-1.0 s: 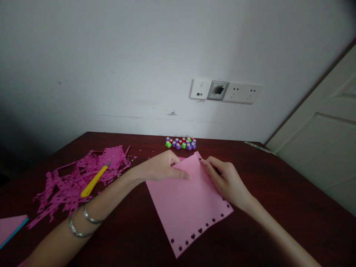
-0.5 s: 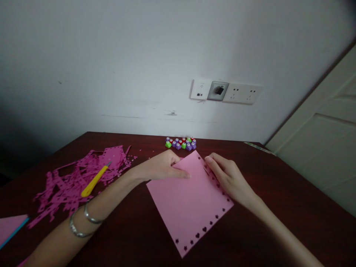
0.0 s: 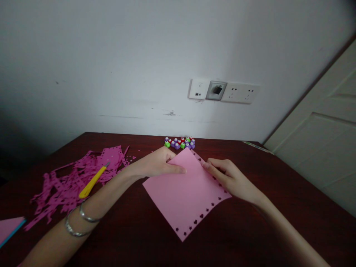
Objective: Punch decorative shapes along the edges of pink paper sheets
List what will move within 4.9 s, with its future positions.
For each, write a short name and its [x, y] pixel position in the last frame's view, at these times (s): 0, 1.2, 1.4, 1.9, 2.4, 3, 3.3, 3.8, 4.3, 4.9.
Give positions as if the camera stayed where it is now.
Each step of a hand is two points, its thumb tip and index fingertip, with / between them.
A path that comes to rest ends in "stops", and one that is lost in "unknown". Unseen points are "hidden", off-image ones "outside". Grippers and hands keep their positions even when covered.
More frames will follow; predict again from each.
light pink paper sheet: [185, 192] [199, 208] [194, 217] [198, 223] [189, 212] [190, 207] [192, 221] [198, 203] [189, 184] [188, 203]
light pink punched paper strip: hidden [168, 188] [176, 190] [176, 196] [170, 193] [177, 194] [171, 199] hidden hidden [179, 190]
left hand: [187, 172]/[183, 175] [195, 173]/[188, 178] [201, 176]/[190, 187] [203, 180]/[187, 189] [201, 174]/[186, 183] [201, 183]/[186, 189] [203, 184]/[188, 191] [188, 170]/[183, 171] [191, 160]/[191, 159] [197, 173]/[194, 181]
right hand: [205, 166]/[216, 177] [199, 186]/[195, 191] [197, 189]/[192, 195] [195, 195]/[191, 202] [195, 202]/[187, 196] [192, 195]/[194, 199] [192, 201]/[192, 204] [197, 185]/[198, 194] [194, 174]/[193, 179] [194, 180]/[192, 193]

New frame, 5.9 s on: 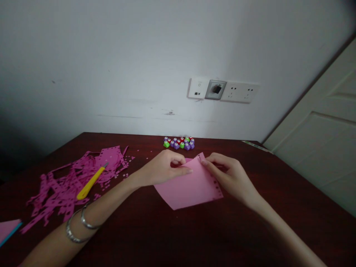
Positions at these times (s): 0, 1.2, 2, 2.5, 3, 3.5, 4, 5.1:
light pink paper sheet: [188, 184] [189, 191] [187, 188] [185, 176] [212, 185] [201, 219] [200, 211] [193, 203]
light pink punched paper strip: hidden hidden hidden [213, 164] [194, 166] hidden hidden hidden
left hand: [193, 171]/[185, 176] [189, 164]/[182, 168] [185, 159]/[181, 163] [182, 153]/[177, 157] [187, 155]/[186, 153] [197, 173]/[193, 182] [193, 164]/[187, 166] [199, 178]/[197, 183]
right hand: [204, 162]/[204, 171] [207, 159]/[211, 170] [206, 164]/[213, 176] [212, 157]/[208, 167] [207, 172]/[204, 175] [196, 184]/[196, 194] [196, 175]/[192, 179] [197, 169]/[198, 179]

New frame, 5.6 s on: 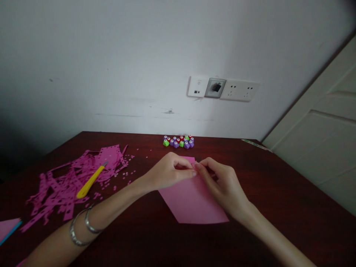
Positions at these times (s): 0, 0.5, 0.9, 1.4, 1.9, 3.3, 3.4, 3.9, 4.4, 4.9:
light pink paper sheet: [193, 197] [188, 171] [202, 192] [195, 223] [187, 208] [196, 211] [196, 211] [196, 206] [198, 210] [202, 183]
light pink punched paper strip: hidden hidden hidden [154, 218] [150, 207] [166, 210] [166, 210] [168, 211] [165, 212] [172, 188]
left hand: [198, 173]/[196, 180] [183, 148]/[182, 154] [187, 156]/[181, 162] [204, 178]/[189, 189] [201, 174]/[189, 186] [201, 181]/[190, 187] [201, 181]/[190, 188] [199, 180]/[191, 187] [199, 178]/[189, 186] [184, 180]/[179, 180]
right hand: [198, 168]/[198, 177] [209, 170]/[209, 173] [203, 178]/[201, 182] [194, 191]/[191, 204] [195, 195]/[189, 203] [198, 195]/[199, 196] [198, 195]/[199, 196] [196, 193]/[195, 193] [195, 192]/[195, 197] [200, 171]/[197, 173]

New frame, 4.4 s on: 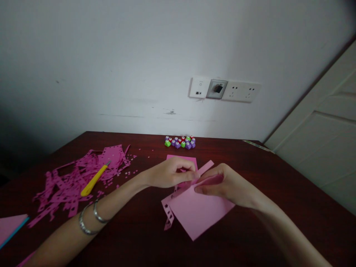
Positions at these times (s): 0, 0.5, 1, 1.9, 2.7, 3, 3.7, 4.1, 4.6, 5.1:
light pink paper sheet: [199, 208] [203, 182] [184, 197] [188, 189] [189, 201] [188, 197] [182, 203] [189, 190] [199, 186] [198, 212]
light pink punched paper strip: [167, 209] [174, 187] [165, 192] [205, 187] [210, 201] [210, 200] [205, 196] [215, 188] [189, 192] [166, 195]
left hand: [201, 177]/[191, 185] [186, 179]/[181, 179] [187, 181]/[183, 185] [193, 175]/[186, 181] [199, 177]/[193, 187] [198, 174]/[190, 184] [194, 173]/[192, 181] [192, 162]/[191, 170] [186, 156]/[179, 155] [196, 183]/[189, 187]
right hand: [196, 190]/[197, 196] [201, 171]/[199, 172] [215, 191]/[197, 162] [194, 174]/[194, 181] [198, 172]/[199, 183] [198, 170]/[198, 180] [195, 169]/[194, 178] [198, 168]/[196, 176] [199, 181]/[199, 184] [196, 191]/[198, 199]

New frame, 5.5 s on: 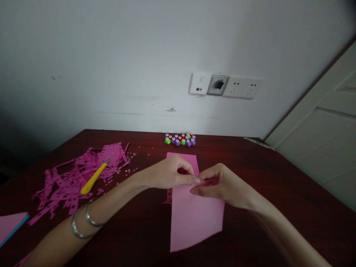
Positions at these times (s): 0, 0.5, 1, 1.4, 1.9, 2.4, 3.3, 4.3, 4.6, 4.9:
light pink paper sheet: [196, 211] [196, 212] [194, 215] [208, 232] [206, 201] [182, 167] [181, 169] [182, 166] [183, 161] [182, 158]
dark pink paper sheet: [186, 164] [186, 164] [186, 164] [186, 164] [186, 164] [186, 164] [186, 164] [182, 172] [184, 165] [183, 161]
light pink punched paper strip: [169, 195] [170, 193] [176, 200] [178, 194] [142, 150] [100, 167] [98, 171] stops
left hand: [201, 183]/[191, 188] [196, 187]/[188, 188] [202, 190]/[190, 192] [199, 188]/[190, 191] [153, 138]/[151, 142] [110, 140]/[97, 140] [171, 158]/[168, 155] [172, 168]/[176, 160] [174, 162]/[175, 152] [172, 161]/[172, 150]
right hand: [192, 191]/[194, 197] [193, 191]/[196, 198] [191, 198]/[200, 205] [195, 215]/[195, 217] [199, 181]/[200, 186] [188, 154]/[189, 156] [192, 177]/[195, 160] [192, 177]/[196, 160] [194, 163]/[195, 153] [191, 164]/[191, 158]

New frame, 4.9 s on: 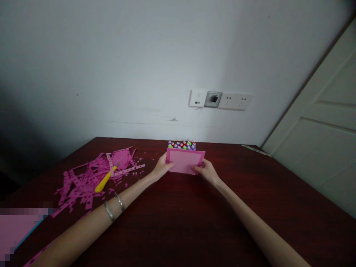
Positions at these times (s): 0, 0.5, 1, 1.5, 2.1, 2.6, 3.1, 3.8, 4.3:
light pink paper sheet: [184, 162] [184, 164] [183, 174] stops
dark pink paper sheet: [185, 160] [184, 164] [183, 173] stops
left hand: [176, 162]/[175, 154] [174, 165]/[177, 159] [174, 173]/[171, 160] [174, 170]/[171, 165] [163, 156]/[165, 153] [163, 156]/[165, 154] [163, 157]/[165, 154] [171, 150]/[167, 148] [171, 149]/[167, 148]
right hand: [192, 165]/[192, 161] [195, 167]/[195, 162] [193, 175]/[192, 165] [195, 168]/[196, 160] [204, 161]/[203, 156] unknown

